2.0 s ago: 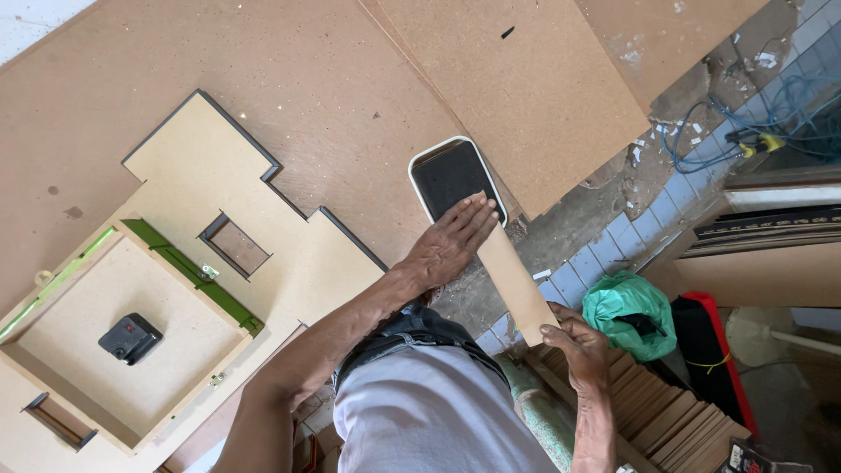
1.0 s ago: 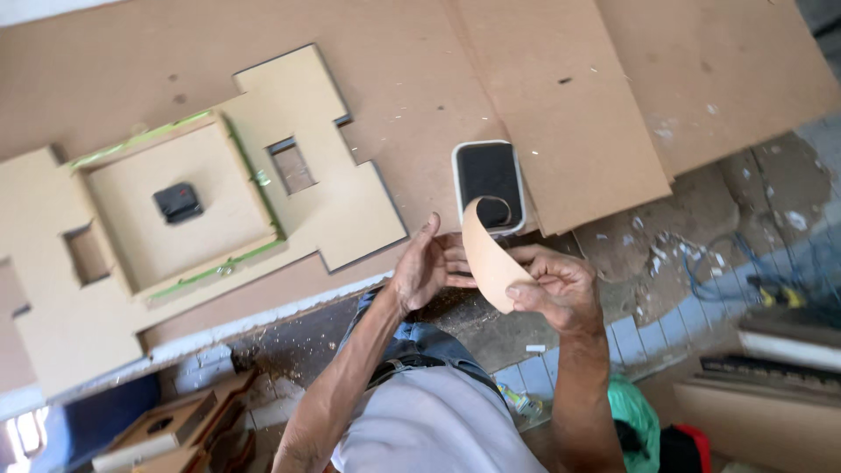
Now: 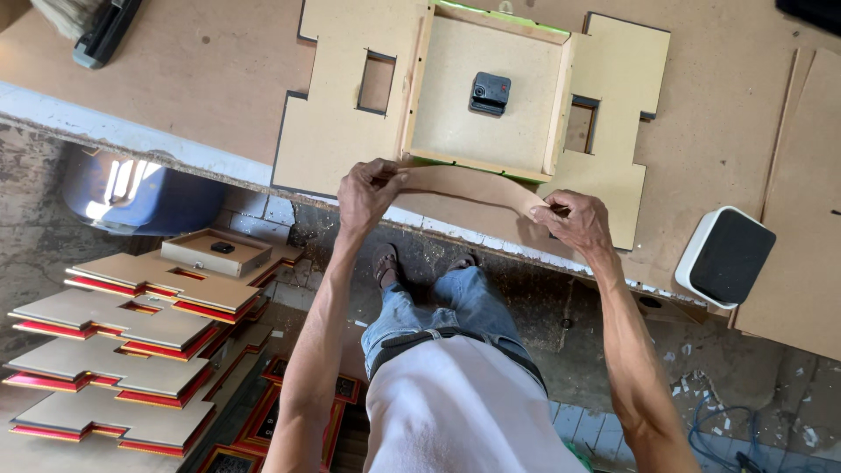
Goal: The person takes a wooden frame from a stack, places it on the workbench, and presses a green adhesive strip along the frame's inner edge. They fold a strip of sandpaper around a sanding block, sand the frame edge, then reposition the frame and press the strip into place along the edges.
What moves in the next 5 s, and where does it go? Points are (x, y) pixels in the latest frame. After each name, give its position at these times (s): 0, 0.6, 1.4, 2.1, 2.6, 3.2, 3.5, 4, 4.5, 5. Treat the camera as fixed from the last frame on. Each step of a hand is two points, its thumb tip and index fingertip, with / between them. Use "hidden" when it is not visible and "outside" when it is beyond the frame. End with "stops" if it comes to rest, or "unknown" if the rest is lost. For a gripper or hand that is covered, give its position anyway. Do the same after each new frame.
left hand: (403, 174)/(398, 169) (403, 167)/(392, 157) (400, 172)/(392, 165) (401, 172)/(393, 163) (405, 167)/(398, 159) (437, 181)/(431, 150) (426, 175)/(427, 164) (407, 175)/(411, 159) (456, 212)/(461, 185) (409, 198)/(394, 164)
right hand: (535, 212)/(546, 210) (539, 205)/(548, 204) (542, 204)/(545, 205) (537, 206)/(561, 202) (438, 175)/(454, 139) (500, 191)/(507, 173) (503, 191)/(521, 182) (527, 193)/(526, 185) (473, 229)/(479, 200) (545, 244)/(564, 206)

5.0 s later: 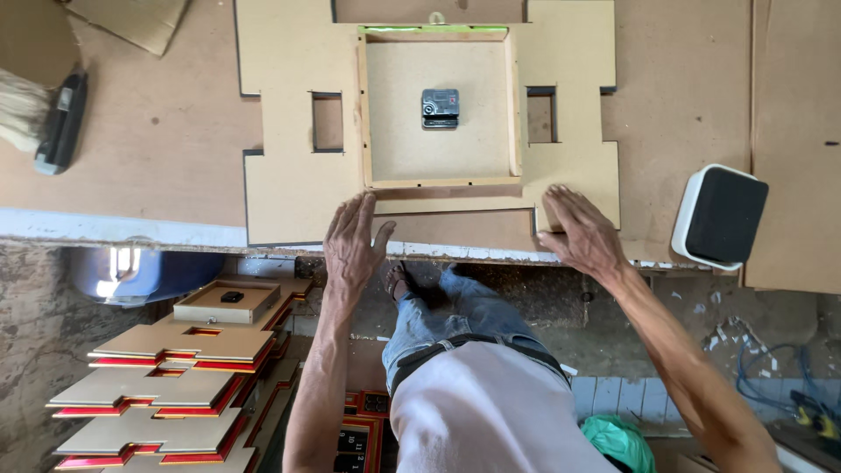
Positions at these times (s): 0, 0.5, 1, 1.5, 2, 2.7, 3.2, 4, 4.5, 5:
brown paper tape strip: (444, 193) (429, 195) (430, 195) (426, 194) (425, 197) hidden hidden hidden (410, 201) (407, 203)
left hand: (389, 217)/(368, 187) (409, 196)/(411, 171) (414, 196)/(415, 172) (501, 190)/(499, 173) (511, 193)/(492, 181) (534, 200)/(524, 186) (507, 188)/(498, 174) (494, 190)/(486, 177) (473, 205)/(473, 192) (471, 208)/(471, 195)
right hand: (535, 234)/(546, 192) (438, 191)/(448, 172) (431, 187)/(446, 174) (501, 217)/(502, 197) (527, 190)/(531, 174) (520, 220)/(519, 215) (523, 218)/(522, 214) (520, 221)/(518, 211) (515, 229)/(514, 218) (485, 221)/(487, 212)

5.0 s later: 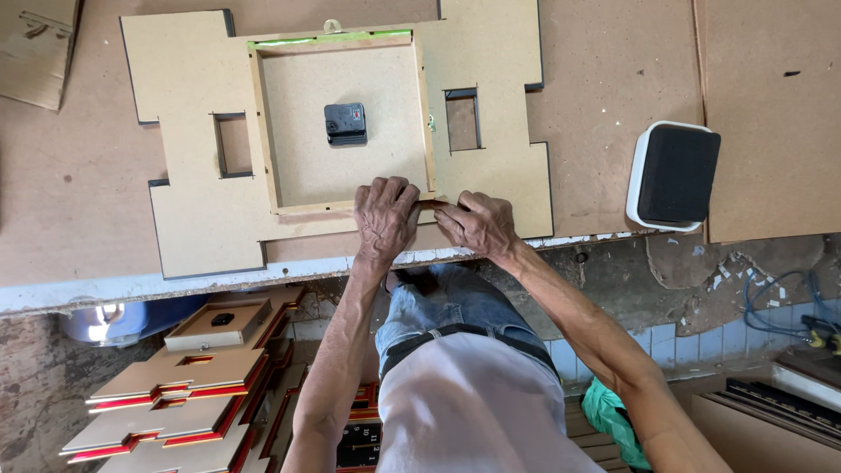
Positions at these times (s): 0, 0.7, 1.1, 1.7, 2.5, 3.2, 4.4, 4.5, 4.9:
left hand: (419, 206)/(415, 194) (435, 198)/(419, 190) (437, 204)/(421, 193) (432, 199)/(422, 195) (433, 209)/(422, 199) (428, 215)/(424, 196) (423, 214)/(415, 184) stops
right hand: (436, 217)/(436, 208) (498, 202)/(505, 181) (501, 208)/(504, 192) (430, 217)/(432, 207) (453, 217)/(448, 201) (448, 233)/(437, 192) (435, 235)/(436, 211) (433, 239)/(435, 210) (494, 206)/(504, 187)

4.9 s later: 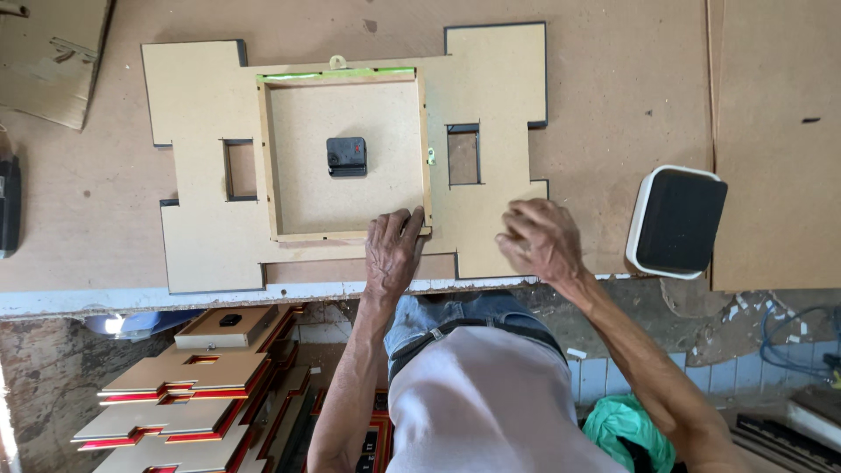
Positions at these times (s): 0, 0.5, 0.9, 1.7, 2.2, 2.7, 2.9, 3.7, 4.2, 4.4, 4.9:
wooden clock frame: (347, 159) (359, 143) (383, 103) stops
brown paper tape strip: (350, 242) (333, 220) (324, 112) (292, 107) (292, 107) (292, 107) (292, 107) hidden hidden hidden hidden
brown paper tape strip: hidden hidden hidden hidden hidden (358, 167) (430, 244) (591, 332) (623, 312) (616, 327) (613, 346)
left hand: (421, 240)/(419, 209) (428, 238)/(424, 207) (406, 177)/(397, 137) outside outside (276, 168)/(267, 171) (373, 226)/(369, 215) (590, 327)/(603, 305) (644, 300)/(656, 284) (643, 308)/(650, 302) (635, 328)/(635, 318)
right hand: (495, 236)/(507, 218) (521, 235)/(541, 220) (440, 283)/(458, 278) (453, 255)/(458, 241) (459, 253)/(461, 244) (410, 223)/(424, 165) (470, 267)/(482, 235) (581, 343)/(593, 325) (615, 333)/(620, 309) (625, 332)/(621, 315) (629, 349)/(627, 335)

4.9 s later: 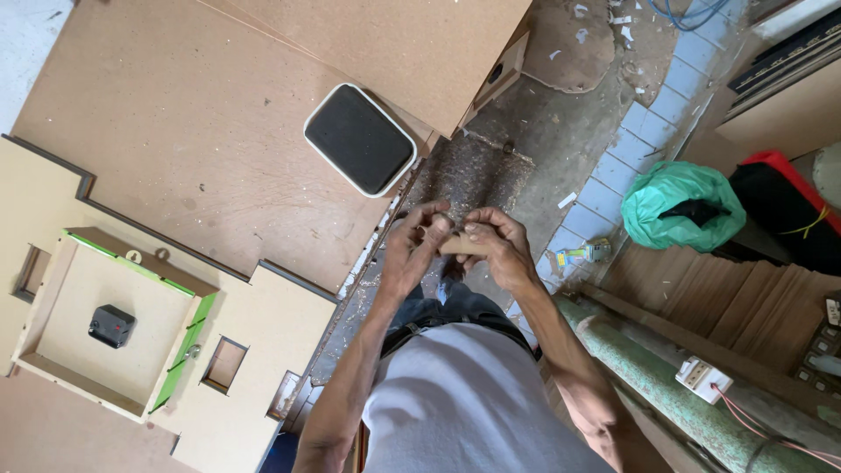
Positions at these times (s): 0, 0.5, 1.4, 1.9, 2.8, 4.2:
brown paper tape strip: (457, 244) (454, 241) (461, 238) (449, 236) (452, 265) (369, 134)
left hand: (442, 223)/(444, 210) (442, 229)/(436, 220) (440, 243)/(440, 229) (457, 246)/(447, 213) (454, 262)/(446, 265) (347, 98)/(343, 83)
right hand: (471, 232)/(466, 220) (480, 239)/(477, 223) (505, 216)/(488, 245) (461, 248)/(460, 225) (484, 253)/(485, 246) (402, 174)/(428, 142)

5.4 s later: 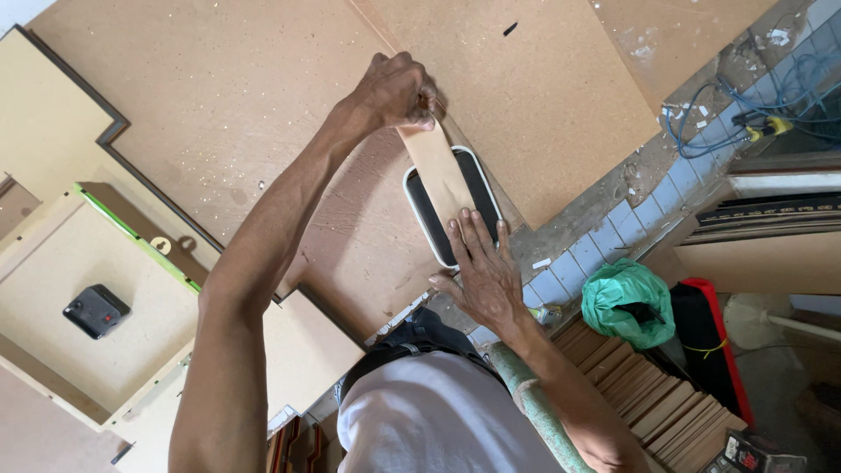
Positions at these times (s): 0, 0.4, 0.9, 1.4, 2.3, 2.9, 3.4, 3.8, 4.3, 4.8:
brown paper tape strip: (440, 177) (424, 160) (437, 175) (435, 164) (435, 171) (441, 182) (438, 176) (465, 216) (470, 241) (471, 240)
left hand: (429, 126)/(433, 109) (469, 204)/(473, 166) (457, 282)/(465, 199) (453, 278)/(469, 197) (460, 293)/(484, 221) (460, 270)/(455, 166) (471, 266)/(471, 179) (465, 267)/(475, 193) (457, 261)/(474, 214) (459, 248)/(471, 210)
right hand: (430, 281)/(451, 219) (449, 273)/(465, 230) (468, 249)/(481, 228) (452, 235)/(458, 223) (503, 254)/(513, 238) (465, 234)/(492, 213) (466, 225)/(482, 229) (490, 271)/(497, 272) (496, 297)/(499, 299) (499, 299)/(502, 301)

